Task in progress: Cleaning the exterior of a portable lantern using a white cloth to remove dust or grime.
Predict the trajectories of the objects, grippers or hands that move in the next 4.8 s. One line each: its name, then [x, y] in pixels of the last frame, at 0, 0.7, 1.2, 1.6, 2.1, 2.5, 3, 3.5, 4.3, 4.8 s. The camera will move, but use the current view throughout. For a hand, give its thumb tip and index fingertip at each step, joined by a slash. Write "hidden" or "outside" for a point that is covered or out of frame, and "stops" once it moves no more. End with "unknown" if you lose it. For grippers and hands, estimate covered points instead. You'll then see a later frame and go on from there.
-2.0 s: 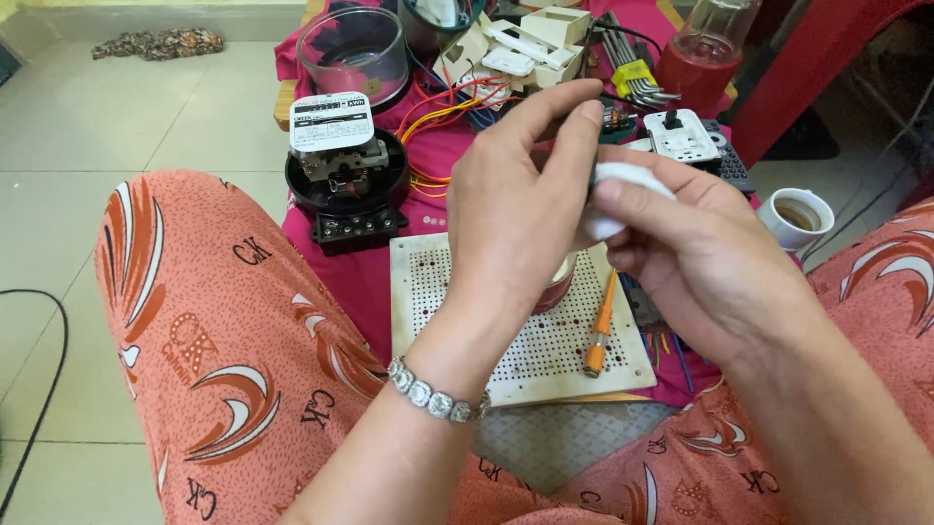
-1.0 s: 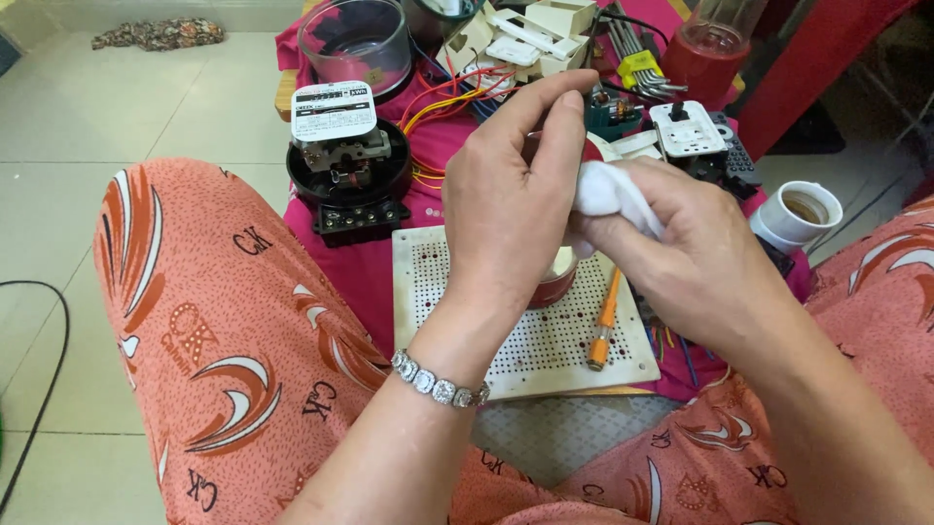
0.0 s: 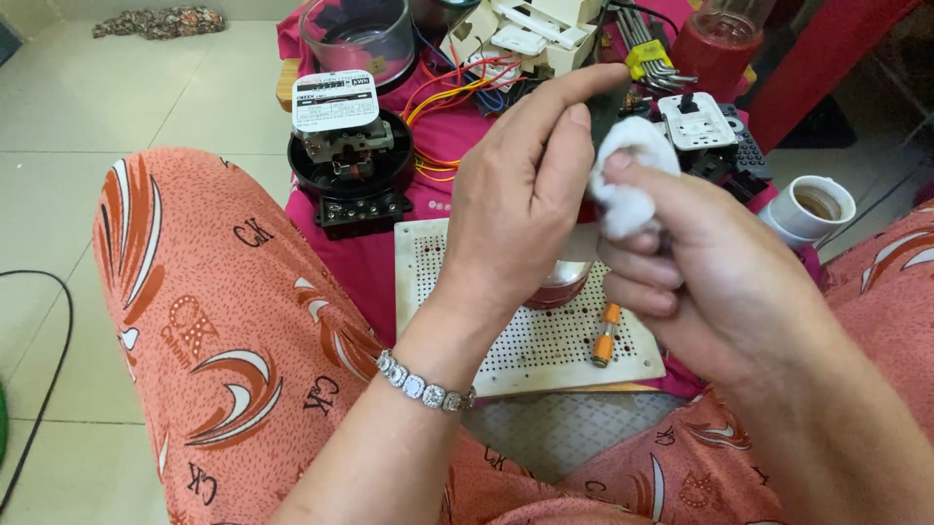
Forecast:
red portable lantern: [578, 233] [583, 238] [594, 219] [593, 216] [587, 215] [590, 224] [563, 249] [564, 255] [571, 237] [578, 220]
white cloth: [632, 175] [647, 151] [652, 132] [654, 129] [637, 143] [651, 147] [613, 196] [628, 195] [621, 190] [655, 151]
left hand: [577, 125]/[615, 80] [583, 131]/[615, 77] [571, 123]/[604, 77] [562, 121]/[600, 74] [566, 128]/[596, 79] [581, 113]/[610, 78] [558, 116]/[590, 80] [605, 133]/[604, 79] [582, 125]/[585, 83] [590, 139]/[581, 77]
right hand: [623, 159]/[613, 196] [636, 144]/[633, 146] [645, 113]/[644, 162] [662, 161]/[658, 140] [636, 107]/[619, 173] [667, 123]/[645, 152] [591, 202]/[593, 260] [605, 216]/[604, 242] [628, 230]/[594, 217] [670, 187]/[639, 167]

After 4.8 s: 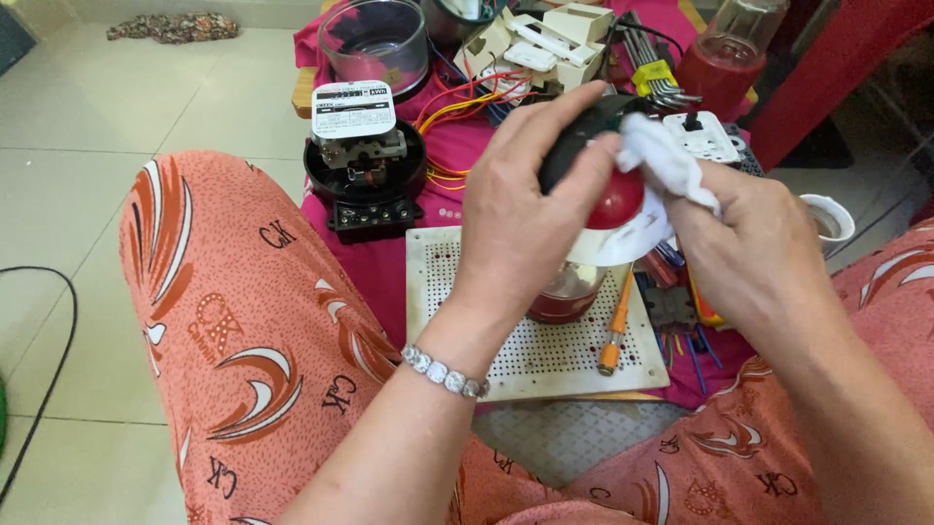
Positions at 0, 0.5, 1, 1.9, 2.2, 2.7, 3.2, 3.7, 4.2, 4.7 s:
red portable lantern: [593, 226] [566, 228] [569, 230] [561, 234] [566, 233] [557, 233] [550, 215] stops
white cloth: [664, 163] [655, 186] [644, 183] [619, 246] [641, 180] [619, 231] [652, 217] [644, 150] [647, 156] [635, 157]
left hand: [606, 150]/[599, 92] [538, 142]/[545, 140] [533, 147]/[541, 141] [531, 146]/[539, 144] [534, 148]/[542, 145] [528, 149]/[533, 147] [500, 138]/[503, 133] [544, 162]/[562, 170] [541, 163]/[563, 178] [540, 163]/[560, 165]
right hand: [678, 197]/[648, 178] [663, 229]/[637, 185] [658, 223]/[637, 192] [664, 328]/[641, 228] [668, 223]/[642, 202] [667, 291]/[631, 218] [638, 256]/[625, 286] [646, 178]/[643, 166] [669, 158]/[674, 86] [621, 167]/[636, 143]

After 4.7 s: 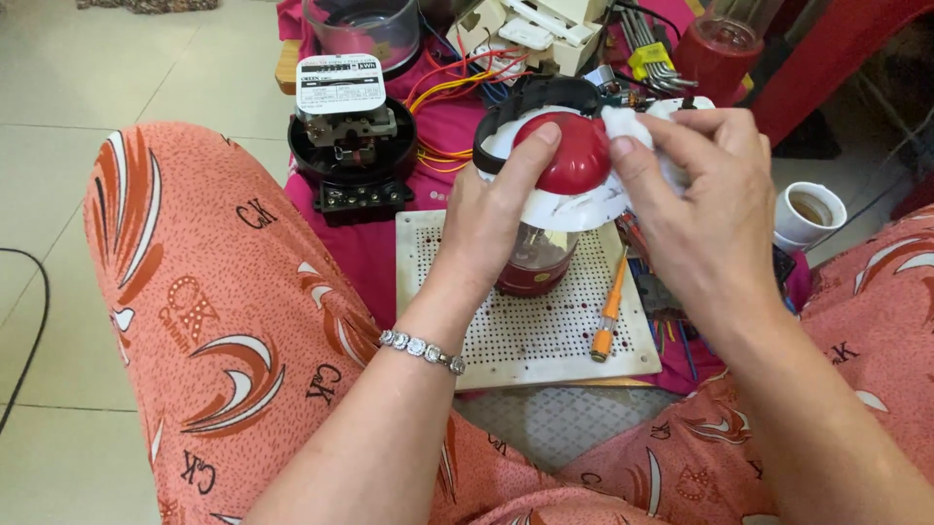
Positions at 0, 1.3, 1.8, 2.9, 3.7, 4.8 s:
white cloth: [636, 140] [637, 194] [625, 165] [602, 141] [617, 213] [592, 125]
left hand: [542, 141]/[560, 146] [559, 165]/[557, 146] [552, 168]/[549, 142] [575, 162]/[533, 136] [560, 167]/[540, 137] [550, 165]/[540, 135]
right hand: [623, 149]/[638, 125] [623, 180]/[628, 170] [620, 154]/[623, 151] [617, 134]/[608, 135] [617, 192]/[622, 185] [604, 127]/[594, 116]

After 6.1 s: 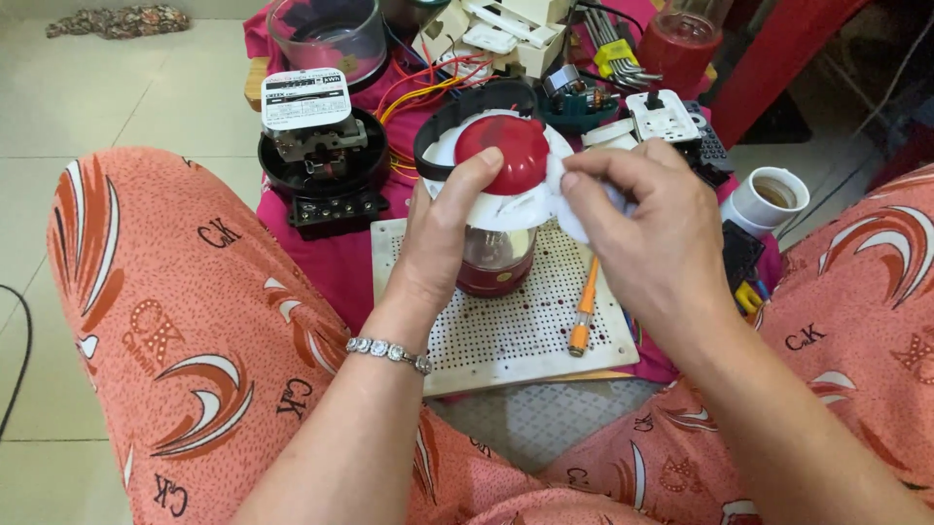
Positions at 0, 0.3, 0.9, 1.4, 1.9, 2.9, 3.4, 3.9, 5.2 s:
red portable lantern: [496, 198] [510, 203] [508, 180] stops
white cloth: [572, 198] [572, 133] [574, 136] [564, 189] [567, 189] [553, 95] [587, 189] [574, 152] [573, 152]
left hand: [485, 161]/[506, 147] [500, 170]/[521, 153] [554, 217]/[479, 123] [553, 195]/[481, 119] [556, 208]/[487, 128] [559, 213]/[489, 132] [559, 213]/[496, 130] [549, 219]/[501, 143] [561, 215]/[497, 134]
right hand: [574, 184]/[572, 169] [575, 121]/[564, 118] [578, 129]/[577, 117] [566, 194]/[567, 173] [576, 172]/[579, 168] [556, 107]/[554, 104] [598, 181]/[592, 164] [576, 137]/[579, 128] [584, 146]/[575, 129]

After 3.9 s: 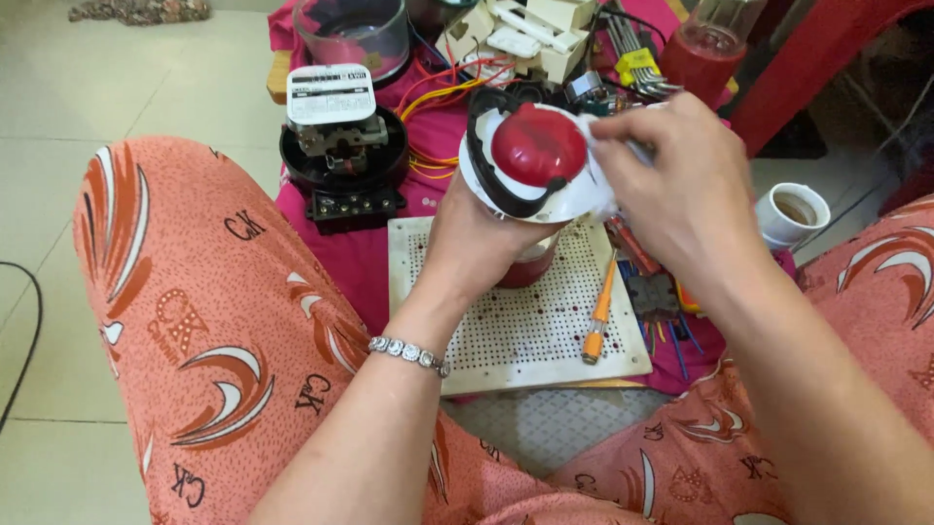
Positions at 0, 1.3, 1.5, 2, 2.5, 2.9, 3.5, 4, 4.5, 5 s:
red portable lantern: [531, 187] [532, 186] [534, 191] [524, 189] [539, 190] [529, 184] [547, 179] [544, 187] [550, 174] [546, 165]
white cloth: [598, 157] [597, 158] [595, 146] [596, 184] [575, 113] [595, 184] [627, 184] [628, 207] [586, 201] [545, 222]
left hand: [570, 225]/[524, 146] [583, 221]/[522, 136] [574, 232]/[542, 151] [566, 229]/[526, 146] [584, 224]/[504, 148] [574, 216]/[509, 150] [562, 221]/[505, 156] [559, 167]/[500, 108] [549, 46]/[531, 97] [453, 91]/[456, 78]
right hand: [601, 143]/[604, 134] [609, 152]/[600, 134] [603, 137]/[593, 124] [605, 172]/[602, 155] [590, 120]/[589, 108] [605, 149]/[597, 141] [638, 145]/[622, 133] [643, 163]/[630, 146] [574, 201]/[570, 187] [545, 212]/[535, 194]

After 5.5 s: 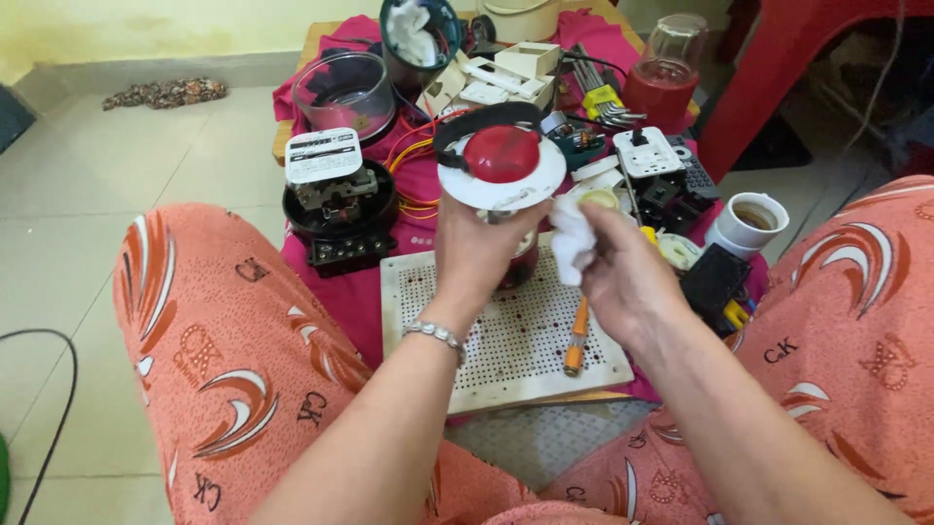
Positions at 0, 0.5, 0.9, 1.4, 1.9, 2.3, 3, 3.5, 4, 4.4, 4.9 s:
red portable lantern: [501, 193] [479, 218] [489, 231] [481, 226] [507, 232] [464, 220] [430, 216] [420, 215] [489, 233] [475, 235] [489, 241]
white cloth: [572, 236] [586, 191] [533, 184] [536, 190] [549, 173] [513, 192] [456, 183] [464, 211] [543, 214] [511, 203] [534, 191]
left hand: [555, 208]/[469, 152] [412, 168]/[473, 167] [431, 180]/[496, 183] [419, 177]/[492, 182] [464, 169]/[484, 182] [495, 178]/[439, 154] [449, 173]/[394, 179] [431, 167]/[373, 184] [461, 175]/[446, 176] [490, 185]/[442, 177] [492, 187]/[455, 182]
right hand: [582, 201]/[569, 199] [604, 192]/[604, 146] [527, 181]/[523, 156] [524, 159]/[513, 151] [555, 174]/[537, 161] [529, 199]/[512, 188] [474, 202]/[460, 170] [471, 226]/[458, 187] [521, 190]/[505, 179] [508, 206]/[510, 166] [517, 188]/[521, 180]

